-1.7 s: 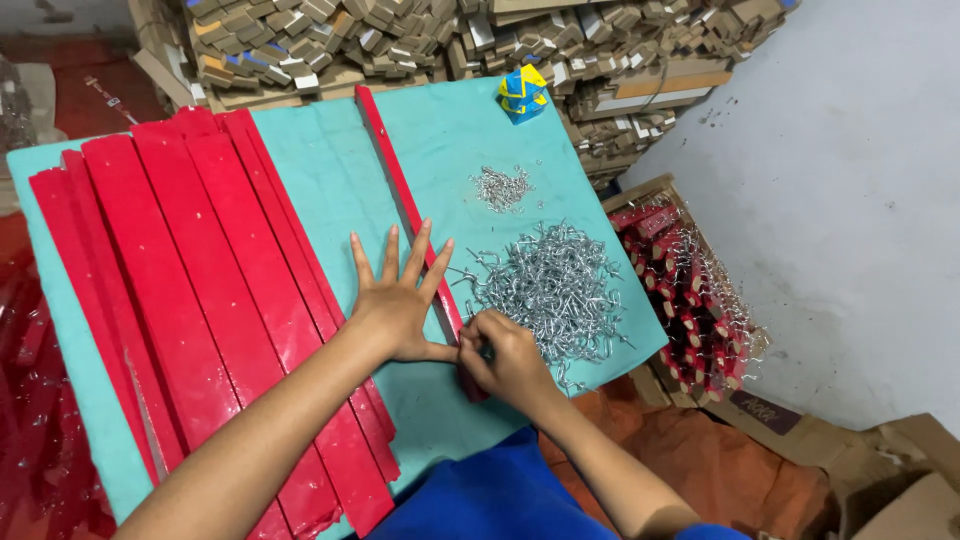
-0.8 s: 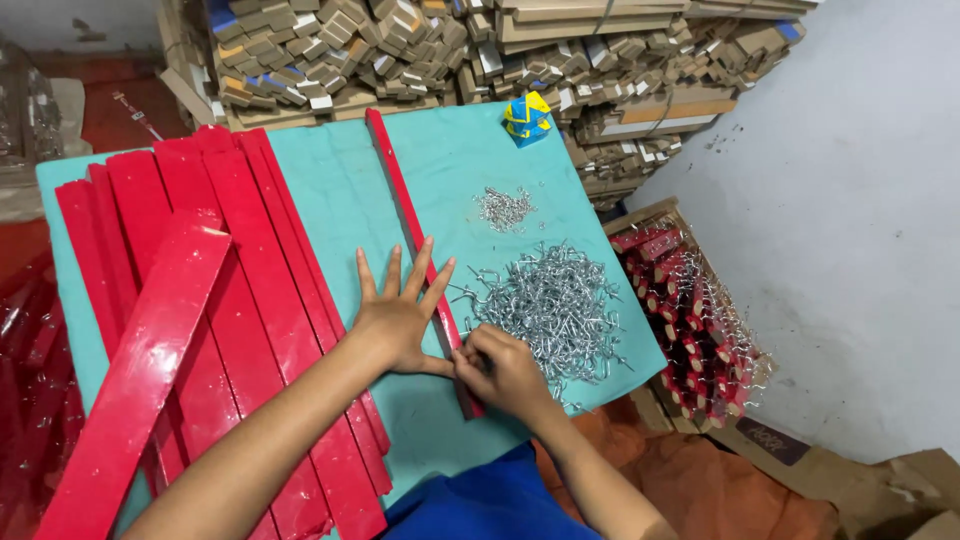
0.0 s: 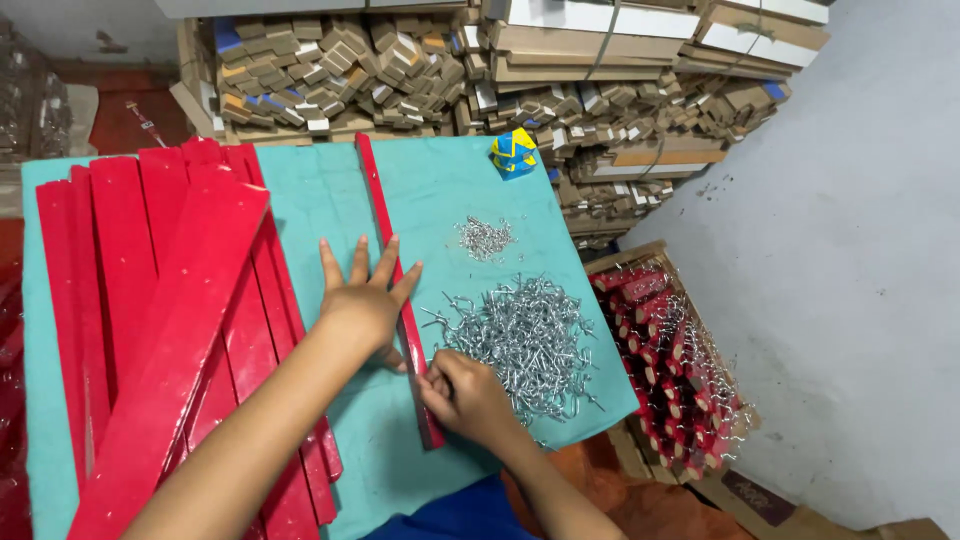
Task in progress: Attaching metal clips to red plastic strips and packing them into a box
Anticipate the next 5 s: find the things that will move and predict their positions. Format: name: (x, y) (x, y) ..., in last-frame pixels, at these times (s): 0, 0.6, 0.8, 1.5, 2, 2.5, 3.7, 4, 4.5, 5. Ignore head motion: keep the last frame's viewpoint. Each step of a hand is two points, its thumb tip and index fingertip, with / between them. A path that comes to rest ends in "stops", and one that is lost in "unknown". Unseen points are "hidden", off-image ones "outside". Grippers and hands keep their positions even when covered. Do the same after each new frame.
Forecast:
plain red strip: hidden (271, 339) (249, 332) (263, 347) (289, 356) (287, 350) (266, 331) stops
left hand: (398, 372)/(417, 267) (383, 374)/(425, 279) (334, 311)/(415, 263) (401, 283)/(407, 230) (373, 272)/(378, 216) (301, 245)/(248, 160) (395, 357)/(431, 303) (393, 362)/(431, 306) (393, 361)/(431, 305) (385, 361)/(435, 307)

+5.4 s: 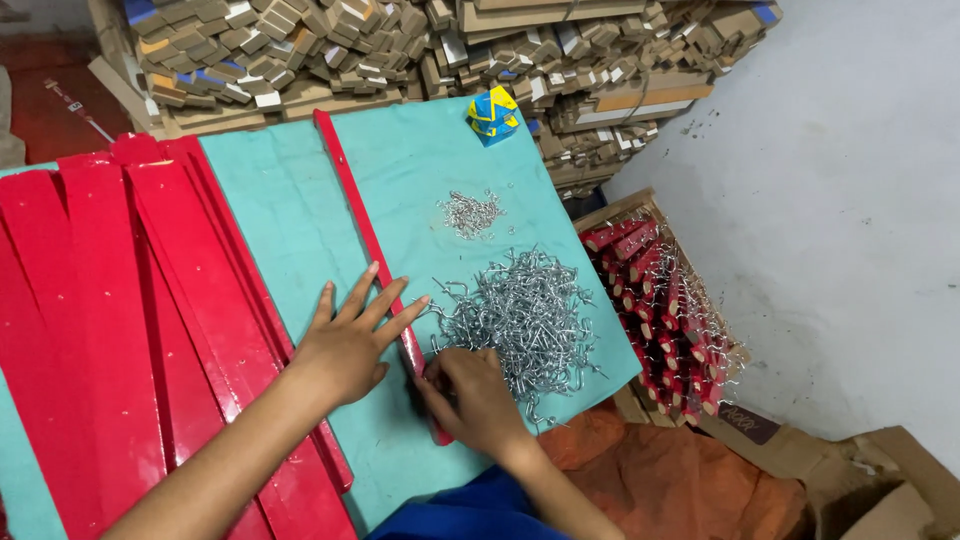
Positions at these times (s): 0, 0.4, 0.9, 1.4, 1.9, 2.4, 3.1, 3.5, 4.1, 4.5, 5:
small metal screw eye: (422, 376) (424, 375) (420, 376) (422, 376) (422, 376) (420, 382) hidden hidden (367, 391) stops
silver screw hook: hidden hidden hidden hidden (507, 276) (506, 294) (465, 283) (445, 289) (424, 288) (390, 271) (386, 262)
left hand: (386, 368)/(424, 299) (385, 365)/(418, 302) (383, 368)/(414, 304) (385, 333)/(405, 274) (387, 326)/(396, 269) (397, 283)/(385, 251) (371, 284)/(375, 224) (361, 306)/(377, 218) (361, 294)/(380, 223) (367, 302)/(386, 223) (369, 302)/(387, 223)
right hand: (420, 382)/(433, 385) (419, 380)/(433, 375) (418, 374)/(433, 388) (488, 293)/(496, 288) (497, 284)/(504, 288) (495, 302)/(519, 314) (463, 282)/(458, 281) (448, 293)/(438, 284) (430, 293)/(418, 284) (399, 275)/(392, 269) (391, 268)/(394, 260)

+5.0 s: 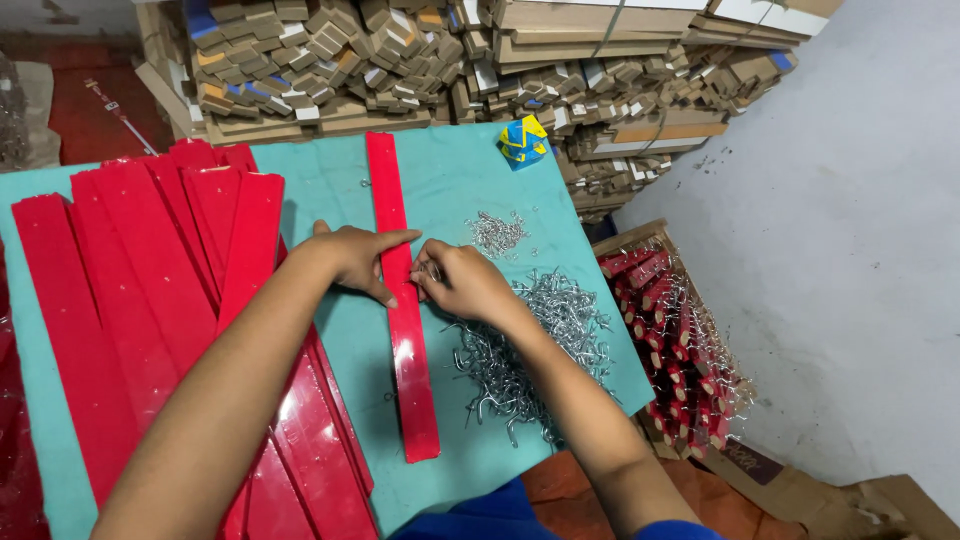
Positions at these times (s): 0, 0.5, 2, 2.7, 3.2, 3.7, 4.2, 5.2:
plain red strip: (233, 345) (233, 345) (226, 364) (210, 342) (220, 329) stops
silver screw hook: (418, 272) (403, 266) (400, 288) (408, 291) stops
left hand: (394, 310)/(415, 236) (395, 308)/(417, 235) (272, 207)/(271, 162) (214, 139)/(228, 118) (236, 162)/(214, 99) (392, 309)/(398, 233) (405, 295)/(407, 271) (398, 305)/(412, 270)
right hand: (419, 279)/(422, 271) (404, 276)/(415, 270) (396, 307)/(413, 263) (239, 525)/(210, 445) (304, 454)/(283, 396) (495, 234)/(489, 224) (510, 327)/(509, 310) (553, 325)/(561, 316)

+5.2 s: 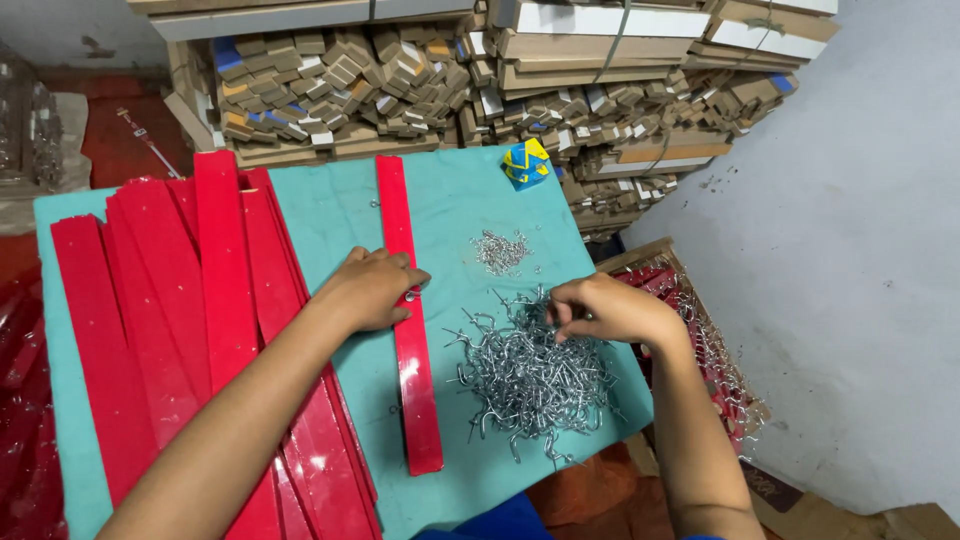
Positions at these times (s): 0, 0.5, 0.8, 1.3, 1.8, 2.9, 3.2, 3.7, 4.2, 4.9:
silver screw hook: (552, 322) (435, 228) (410, 225) (409, 204) (404, 215) (412, 219) (412, 219) (413, 219) (411, 222) (407, 227)
left hand: (403, 317)/(418, 283) (417, 322)/(417, 250) (411, 334)/(411, 264) (403, 346)/(414, 274) stops
right hand: (555, 337)/(563, 329) (443, 229)/(430, 196) (418, 229)/(415, 216) (418, 211)/(416, 206) (404, 218)/(400, 209) (416, 223)/(416, 212) (417, 224)/(413, 215) (416, 227)/(412, 218) (408, 238)/(404, 227) (406, 239)/(414, 230)

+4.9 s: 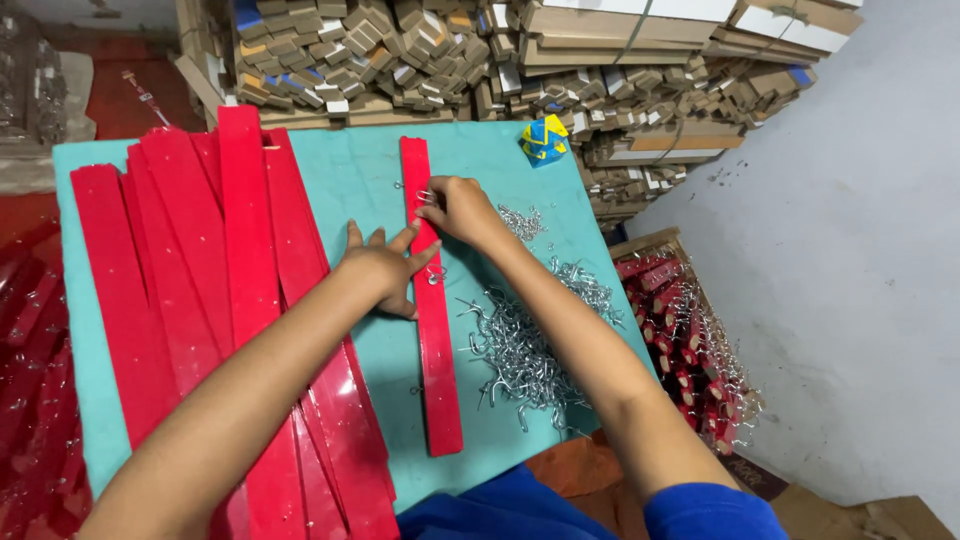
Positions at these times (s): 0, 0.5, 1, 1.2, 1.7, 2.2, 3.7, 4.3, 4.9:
silver screw hook: hidden hidden (485, 251) (490, 204) (474, 213) (472, 216) (501, 229) (432, 164) (440, 160)
silver screw hook: hidden hidden (472, 277) (478, 231) (459, 226) (457, 228) (476, 238) (456, 286) (452, 285)
left hand: (417, 317)/(433, 249) (418, 321)/(434, 252) (416, 315)/(432, 246) (417, 319)/(432, 250) (407, 273)/(428, 231) (448, 228)/(444, 232) (446, 233)/(450, 233) (429, 277)/(429, 278) (423, 279)/(431, 277)
right hand: (421, 213)/(429, 204) (472, 319)/(473, 310) (486, 255)/(488, 242) (486, 209)/(494, 204) (478, 202)/(474, 202) (472, 223)/(462, 212) (500, 220)/(494, 221) (433, 164)/(439, 149) (441, 160)/(438, 155)

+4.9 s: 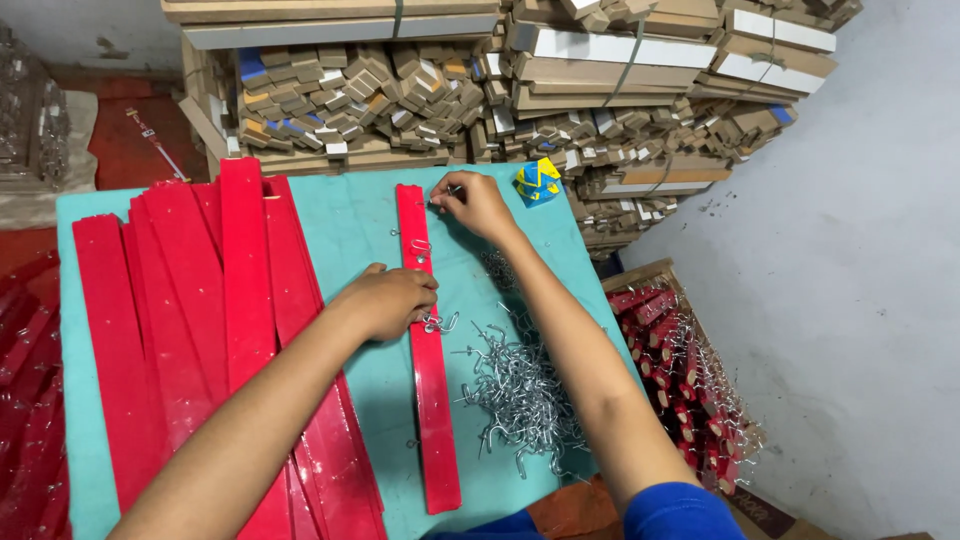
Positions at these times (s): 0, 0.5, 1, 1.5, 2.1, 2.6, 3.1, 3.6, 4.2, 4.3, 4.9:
silver screw hook: (435, 199) (432, 189) (431, 189) (429, 189) (406, 182) (414, 187) (409, 195) stops
silver screw hook: (447, 321) (446, 324) (445, 322) (445, 322) (444, 320) (446, 319) (449, 256) (480, 303) (448, 401) stops
left hand: (418, 316)/(427, 313) (418, 318)/(426, 315) (418, 317)/(429, 311) (418, 317)/(429, 310) (417, 317)/(420, 316) (419, 314)/(418, 316) (439, 265)/(451, 251) (454, 305)/(456, 283) (404, 488)/(417, 444) (402, 490)/(417, 442) (395, 488)/(416, 437)
right hand: (437, 199)/(434, 195) (433, 193)/(432, 192) (430, 193)/(430, 191) (430, 191)/(428, 189) (410, 190)/(411, 183) (422, 193)/(418, 188) (456, 254)/(448, 241) (479, 309)/(479, 295) (451, 414)/(445, 412) stops

